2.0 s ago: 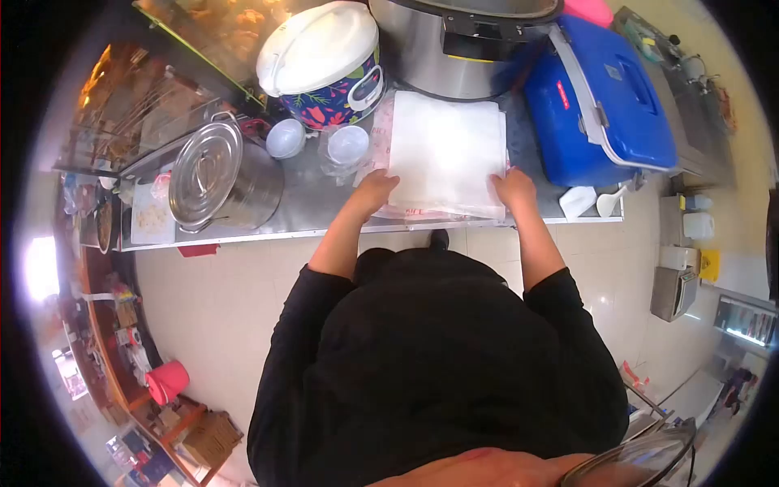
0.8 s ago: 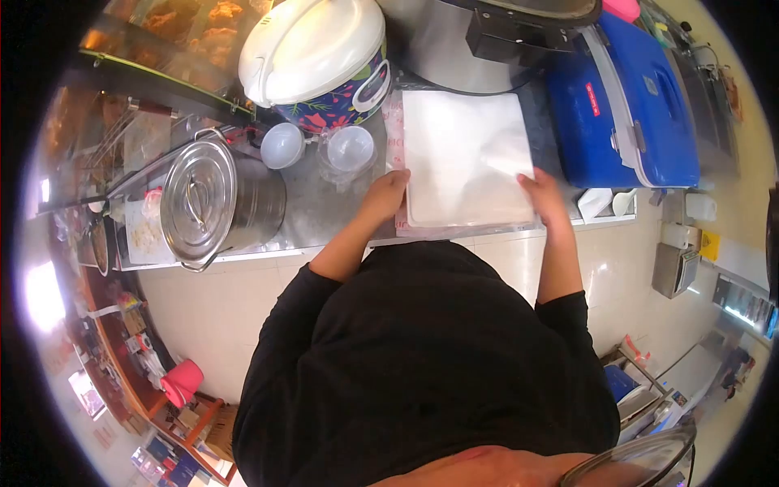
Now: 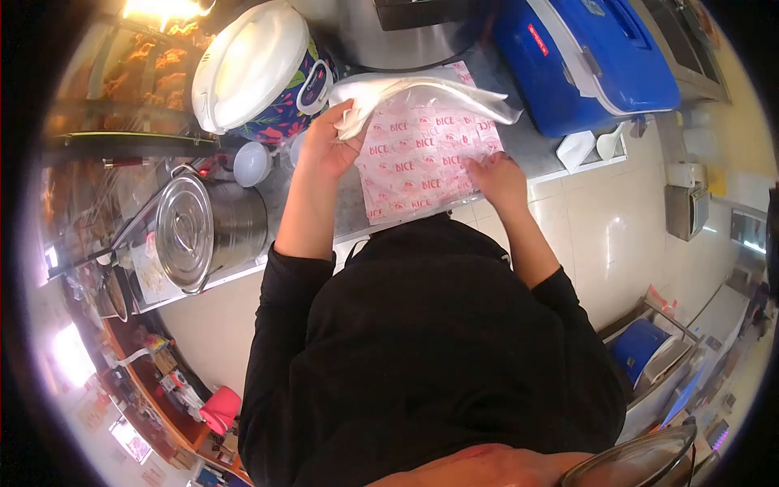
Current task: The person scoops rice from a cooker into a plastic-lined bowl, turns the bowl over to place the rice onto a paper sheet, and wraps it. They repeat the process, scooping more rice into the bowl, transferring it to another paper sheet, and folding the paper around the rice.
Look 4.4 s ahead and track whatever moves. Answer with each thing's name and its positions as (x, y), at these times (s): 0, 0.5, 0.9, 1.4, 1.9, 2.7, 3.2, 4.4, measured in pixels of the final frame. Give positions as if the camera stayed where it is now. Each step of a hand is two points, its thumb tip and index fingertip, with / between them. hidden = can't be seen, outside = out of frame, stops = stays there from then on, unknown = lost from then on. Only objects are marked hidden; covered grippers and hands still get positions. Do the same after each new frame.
stack of white paper in clear plastic: (414, 95) (392, 115) (404, 146) (354, 175) (354, 175) hidden hidden hidden
stack of pink RICE-printed papers: (426, 156) (434, 164) (524, 140) (458, 126) (402, 148) (421, 139) stops
white lid of the floral rice cooker: (251, 67) (251, 67) (251, 67) (251, 67) (251, 67) (255, 75) (200, 31) (247, 103)
left hand: (345, 103)/(357, 101) (345, 114)/(359, 112) (363, 181)/(366, 172) (311, 174)/(299, 154) (203, 122)/(178, 114) (209, 98)/(187, 86) (210, 178)/(221, 168) (291, 210)/(300, 232)
right hand: (470, 165)/(492, 163) (481, 155)/(490, 148) (591, 157)/(588, 140) (523, 148)/(521, 134) (416, 120)/(418, 91) (276, 111)/(228, 90) (164, 35)/(166, 13) (552, 139)/(551, 130)

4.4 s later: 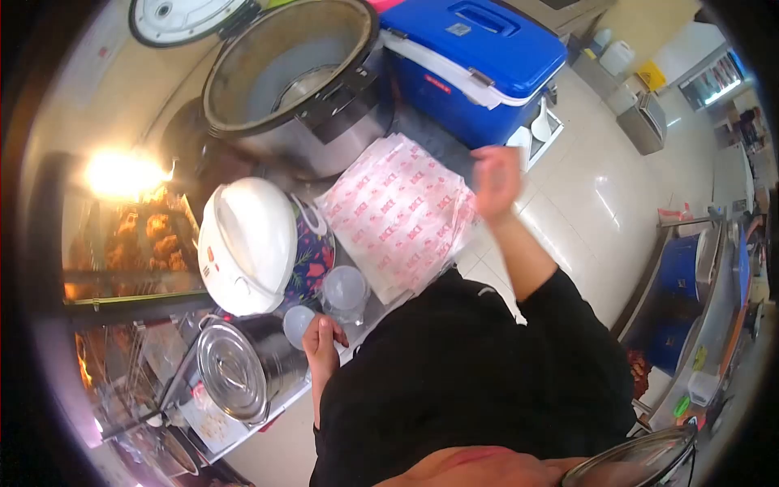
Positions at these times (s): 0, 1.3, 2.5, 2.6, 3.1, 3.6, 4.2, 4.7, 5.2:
white lid of the floral rice cooker: (247, 245) (221, 254) (166, 184) (169, 178) (161, 224) stops
plastic-lined bowl: (344, 290) (344, 290) (344, 290) (344, 290) (352, 290) (342, 298) (313, 344) (301, 345) (301, 346)
white rice paddle: (540, 124) (280, 273) (143, 122) (150, 114) (189, 179) (233, 233) (254, 240) (273, 235) (267, 251)
left hand: (321, 317)/(336, 332) (187, 253)/(169, 252) (241, 308)/(256, 313) (241, 308)/(257, 312) (326, 301)/(329, 310) (319, 316)/(320, 321) (272, 352)/(292, 332) (255, 363)/(276, 332) (253, 363)/(277, 332)
right hand: (482, 160)/(478, 154) (290, 256)/(242, 260) (156, 140)/(171, 127) (152, 132)/(167, 118) (145, 202)/(137, 163) (234, 230)/(227, 231) (257, 228)/(254, 242) (266, 246)/(269, 249) (267, 261)/(265, 250)

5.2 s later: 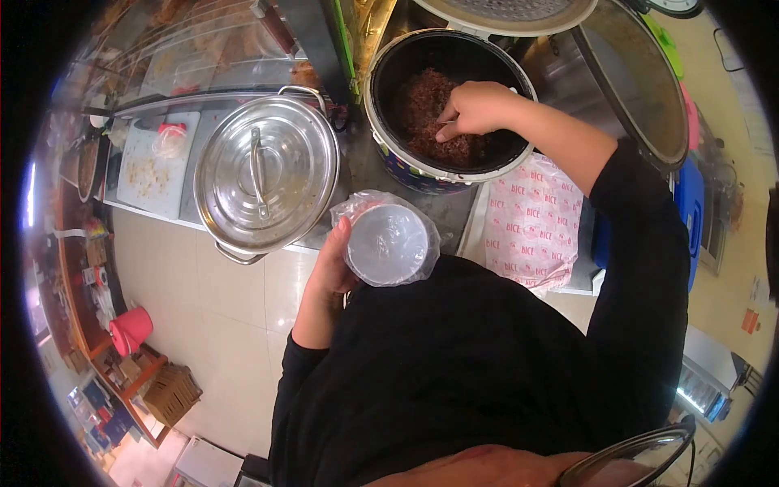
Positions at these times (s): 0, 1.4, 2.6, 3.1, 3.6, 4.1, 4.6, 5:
plastic-lined bowl: (388, 243) (365, 156) (398, 136) (435, 110) (365, 117) (375, 113) (427, 104) (415, 106)
white rice paddle: (448, 125) (441, 67) (496, 85) (446, 86) (465, 122) (466, 98) (438, 88) (421, 103)
left hand: (338, 216)/(381, 204) (308, 153)/(339, 125) (346, 118)/(387, 109) (398, 82)/(435, 77) (314, 111)/(334, 90) (330, 96)/(363, 84) (391, 85)/(415, 69) (363, 91)/(419, 75)
right hand: (447, 138)/(447, 123) (469, 67)/(457, 62) (526, 85)/(496, 70) (515, 107)/(487, 80) (489, 121)/(485, 115) (498, 97)/(474, 88) (509, 125)/(490, 90) (484, 116)/(444, 99)

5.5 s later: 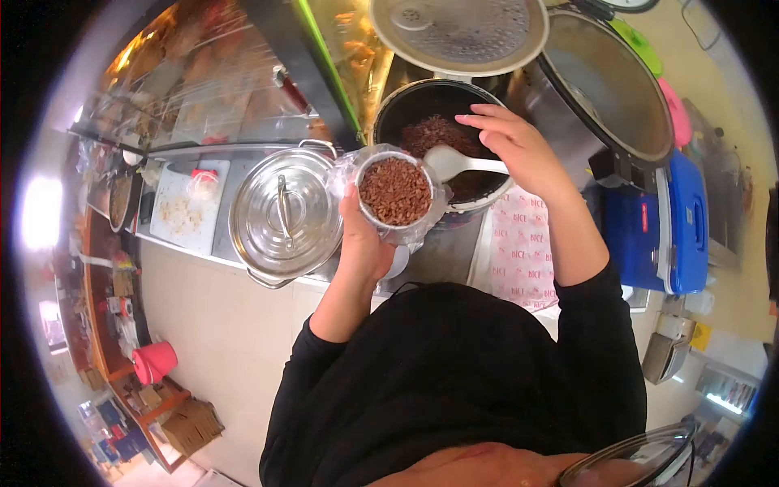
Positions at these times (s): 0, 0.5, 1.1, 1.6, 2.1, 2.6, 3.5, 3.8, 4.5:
pink RICE-printed wrapping sheet: hidden (538, 252) (538, 252) (538, 252) (538, 252) (529, 257) (527, 234) (535, 231) (538, 240)
plastic-lined bowl: (394, 191) (482, 233) (548, 237) (541, 251) (508, 240) (448, 269) (435, 251) stops
left hand: (343, 180)/(389, 164) (459, 204)/(498, 210) (559, 253)/(564, 226) (536, 271)/(562, 248) (512, 248)/(511, 225) (452, 254)/(439, 239) (536, 264)/(555, 251) (536, 250)/(554, 230) (538, 235)/(546, 230)
right hand: (483, 129)/(464, 127) (590, 311)/(614, 310) (512, 375)/(503, 380) (545, 305)/(546, 285) (533, 311)/(532, 293) (553, 290)/(549, 289) (568, 224)/(568, 217) (568, 227)/(568, 222) (583, 249)/(580, 242)

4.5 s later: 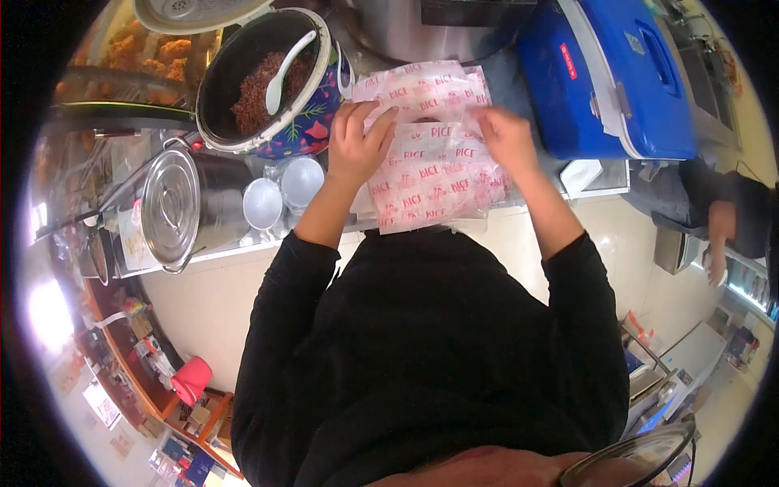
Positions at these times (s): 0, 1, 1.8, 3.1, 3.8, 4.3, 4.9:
left hand: (390, 123)/(392, 113) (417, 160)/(421, 141) (417, 156)/(421, 140) stops
right hand: (480, 121)/(471, 113) (444, 93)/(439, 89) (407, 99)/(409, 97) (430, 85)/(430, 79) (418, 98)/(415, 82) (416, 99)/(405, 84) (513, 61)/(509, 54)

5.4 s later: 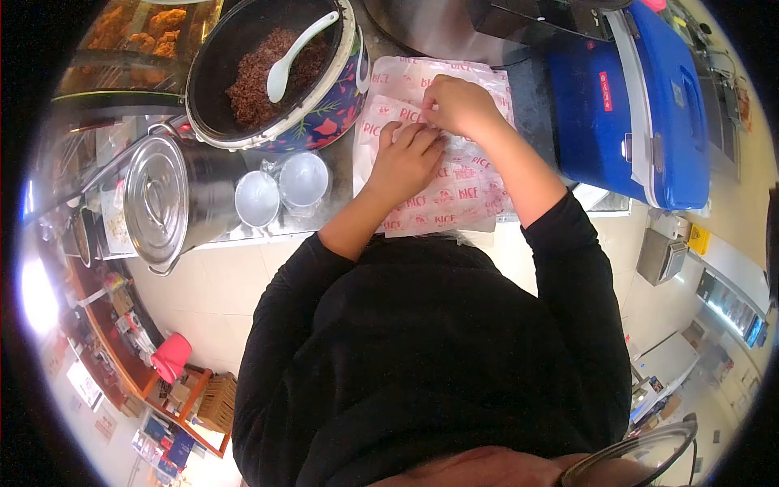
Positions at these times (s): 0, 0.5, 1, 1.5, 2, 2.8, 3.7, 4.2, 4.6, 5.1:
pink RICE-printed wrapping sheet: (436, 124) (439, 125) (440, 124) (443, 123) (444, 122) (441, 123) (450, 120) (455, 119) (456, 113) (451, 133)
right hand: (428, 113)/(432, 107) (433, 111)/(436, 106) (438, 104)/(430, 101) (439, 94)/(432, 93) (432, 108)/(434, 101) (430, 102)/(420, 95) (532, 110)/(524, 97) (491, 102)/(489, 88) (482, 95)/(490, 86) (484, 162)/(473, 154)

